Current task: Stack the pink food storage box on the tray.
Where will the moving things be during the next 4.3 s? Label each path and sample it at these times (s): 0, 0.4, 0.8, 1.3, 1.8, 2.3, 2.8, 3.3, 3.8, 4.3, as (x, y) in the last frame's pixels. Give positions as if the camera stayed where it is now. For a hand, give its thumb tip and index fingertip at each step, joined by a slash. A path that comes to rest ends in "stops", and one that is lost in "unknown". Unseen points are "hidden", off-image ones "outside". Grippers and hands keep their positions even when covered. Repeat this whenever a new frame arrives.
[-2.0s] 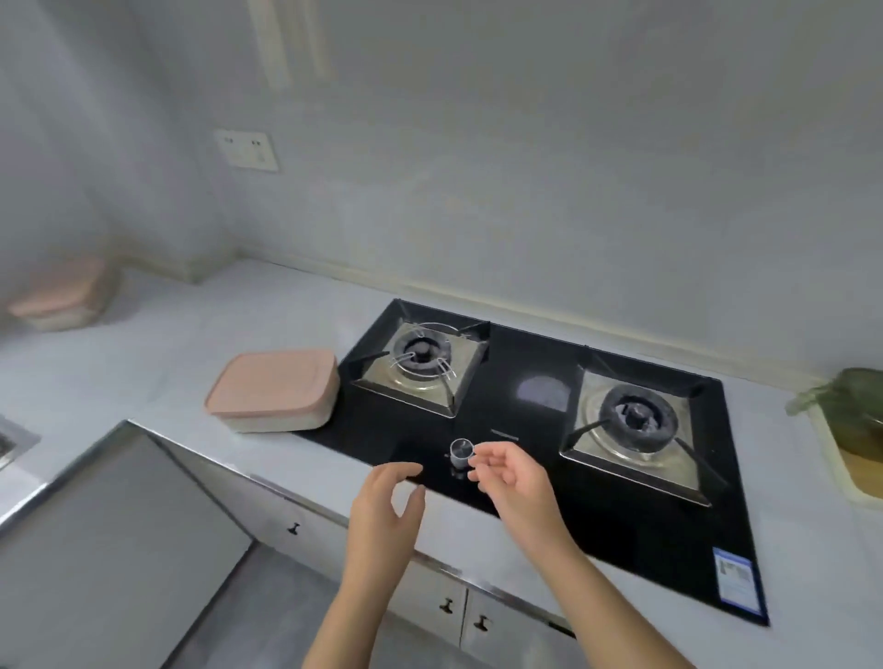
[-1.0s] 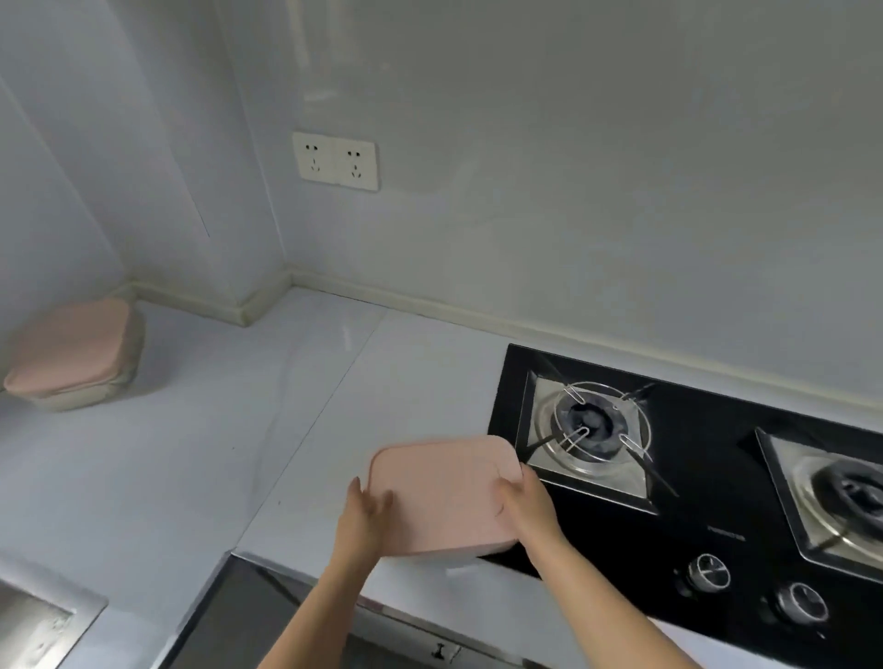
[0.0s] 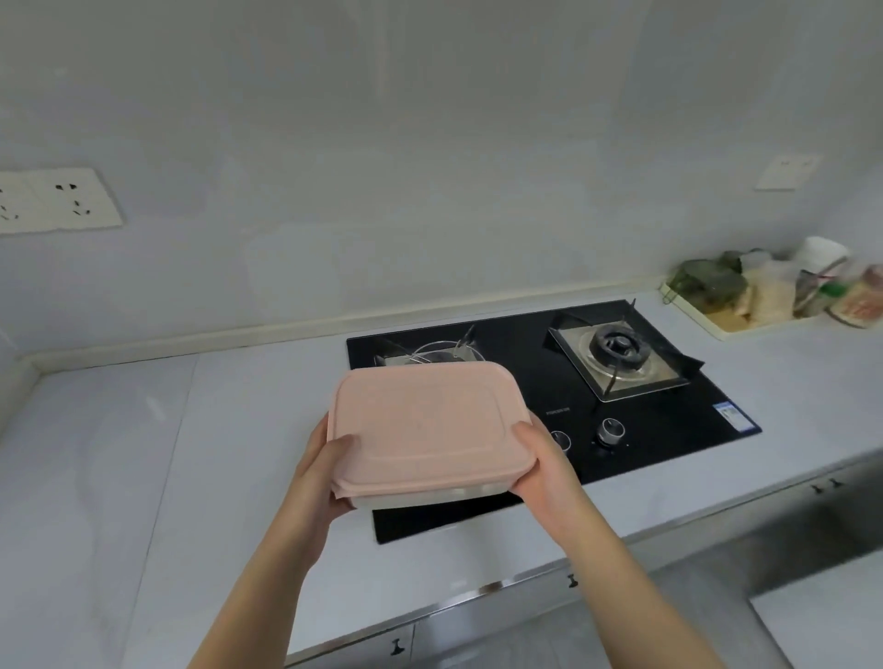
food storage box with pink lid: (430, 432) (650, 450) (807, 437) (866, 370) (865, 360) (872, 347) (850, 328) (853, 319) outside hidden
left hand: (351, 440)/(356, 409) (582, 449)/(569, 421) (726, 431)/(710, 407) (803, 369)/(781, 352) (804, 359)/(780, 358) (825, 355)/(801, 352) (801, 339)/(779, 336) (797, 337)/(762, 337) (788, 387)/(798, 376) (742, 559)/(746, 529)
right hand: (512, 427)/(497, 398) (719, 457)/(706, 439) (877, 448)/(835, 427) outside outside/(881, 366) outside/(871, 353) (855, 339)/(836, 335) (857, 332)/(856, 331) (819, 375)/(805, 369) (758, 473)/(745, 471)

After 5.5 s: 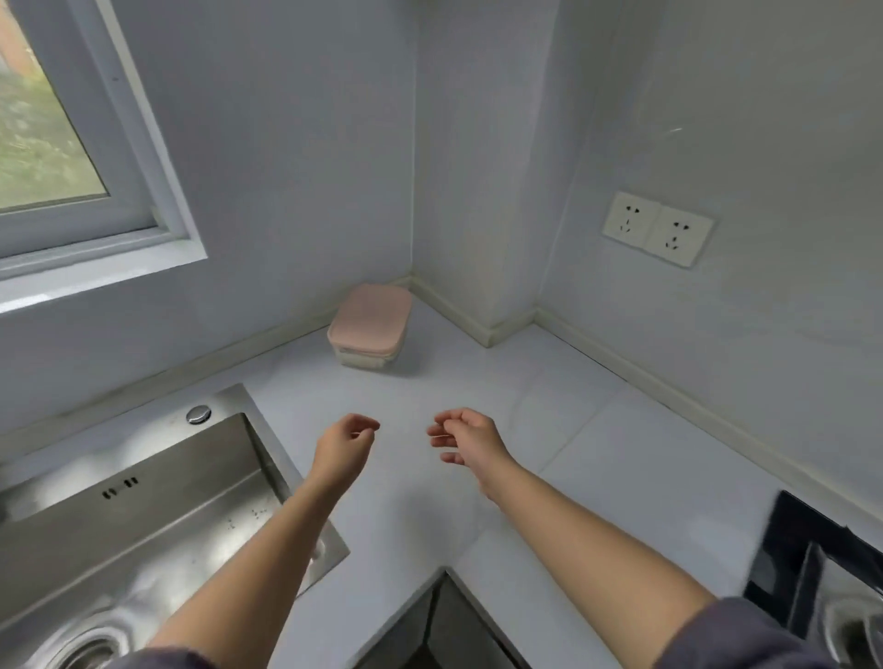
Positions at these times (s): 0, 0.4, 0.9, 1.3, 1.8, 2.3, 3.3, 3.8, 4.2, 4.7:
food storage box with pink lid: (371, 324) (371, 324) (390, 325) (396, 336) (420, 373) (532, 470) (588, 566) (657, 616) outside outside
left hand: (367, 433)/(381, 427) (333, 349)/(333, 335) (343, 327)/(357, 326) (372, 305)/(365, 291) (367, 336)/(362, 343) (463, 445)/(455, 461) (537, 500)/(530, 500) (608, 538)/(599, 527) outside outside
right hand: (450, 426)/(434, 420) (397, 348)/(398, 342) (424, 331)/(424, 327) (427, 342)/(428, 329) (462, 371)/(467, 353) (603, 487)/(586, 463) (677, 604)/(667, 575) outside/(788, 654) outside unknown

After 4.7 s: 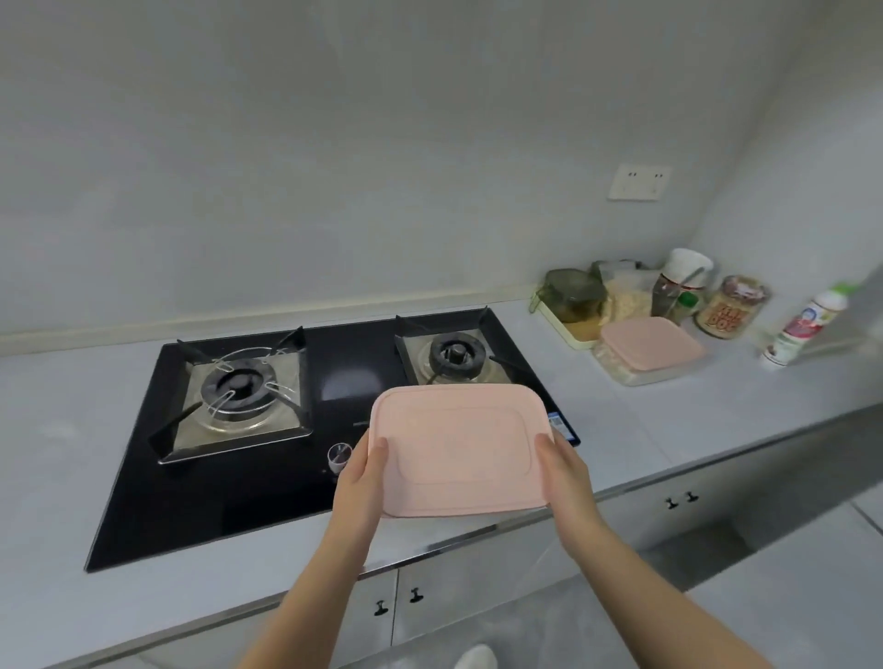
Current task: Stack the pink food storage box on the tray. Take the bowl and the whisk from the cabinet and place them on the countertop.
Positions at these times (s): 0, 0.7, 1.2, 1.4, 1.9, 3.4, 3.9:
food storage box with pink lid: (461, 450) (654, 350) (676, 321) (668, 324) (661, 326) hidden hidden
left hand: (379, 435)/(387, 420) (606, 326)/(594, 321) (652, 310)/(628, 311) (645, 313)/(623, 317) (635, 320)/(615, 326) outside outside
right hand: (540, 439)/(526, 422) (713, 357)/(704, 353) (719, 322)/(706, 317) (708, 319)/(696, 318) (701, 319)/(688, 321) outside outside

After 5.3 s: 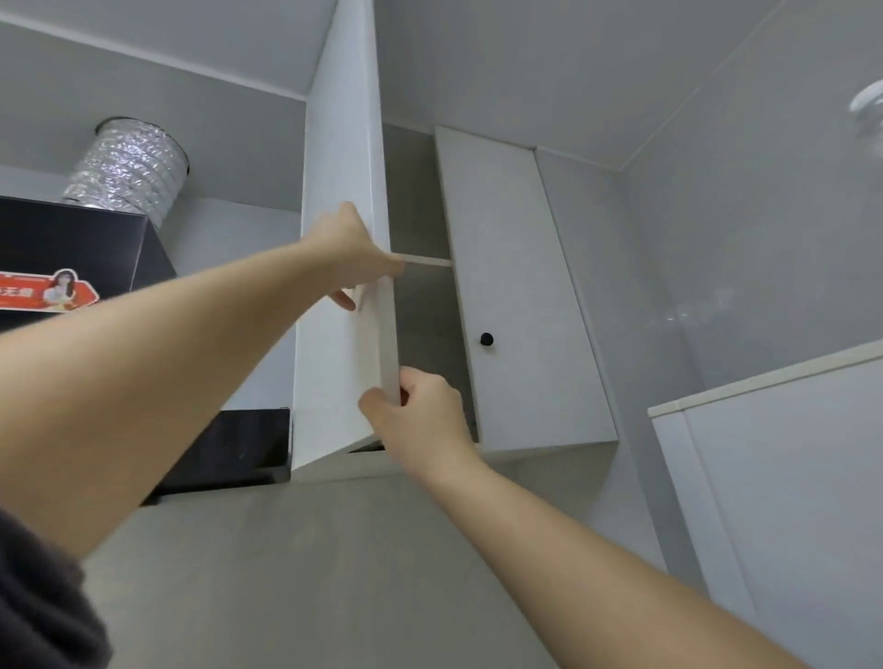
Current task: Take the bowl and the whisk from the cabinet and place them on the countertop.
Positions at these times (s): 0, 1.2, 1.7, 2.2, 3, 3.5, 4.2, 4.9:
white cabinet door with black knob: (345, 234) (263, 324) stops
white floral bowl: hidden hidden hidden (367, 435) (368, 400) (372, 396) (386, 468) outside
wire whisk with orange handle: hidden hidden hidden hidden hidden (415, 402) (450, 400) (284, 466)
left hand: (401, 264)/(367, 239) (346, 464)/(341, 453) (372, 428)/(351, 407) (359, 425)/(342, 419) (369, 390)/(354, 390) (371, 387)/(360, 385) (368, 459)/(370, 456) outside
right hand: (373, 394)/(381, 415) (426, 460)/(429, 473) (409, 411)/(405, 398) (368, 435)/(375, 427) (401, 444)/(406, 438) (427, 413)/(417, 411) (473, 441)/(465, 434) (286, 605)/(275, 565)

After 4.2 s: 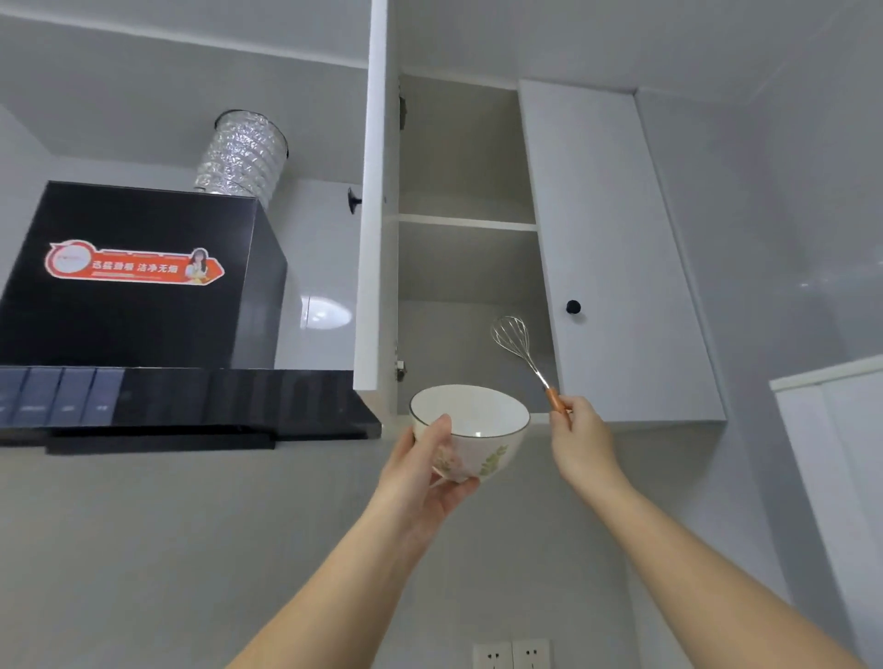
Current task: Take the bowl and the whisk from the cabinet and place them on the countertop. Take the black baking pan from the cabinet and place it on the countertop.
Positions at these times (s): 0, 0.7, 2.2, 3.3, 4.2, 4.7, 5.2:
white floral bowl: (469, 430) (185, 647) hidden outside outside outside outside
wire whisk with orange handle: (534, 368) (336, 429) hidden outside outside outside outside
left hand: (452, 420)/(454, 418) outside/(131, 652) unknown
right hand: (558, 411)/(549, 403) (382, 537)/(372, 502) unknown

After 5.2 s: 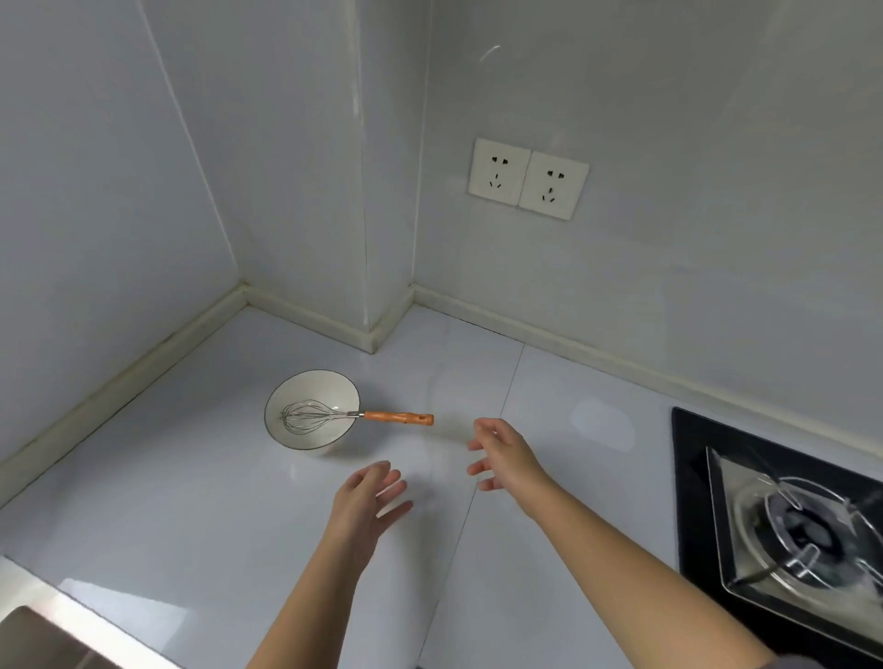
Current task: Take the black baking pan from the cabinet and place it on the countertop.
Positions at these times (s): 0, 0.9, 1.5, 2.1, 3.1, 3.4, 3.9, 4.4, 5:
left hand: (389, 465)/(394, 468) outside unknown
right hand: (477, 424)/(471, 426) outside unknown

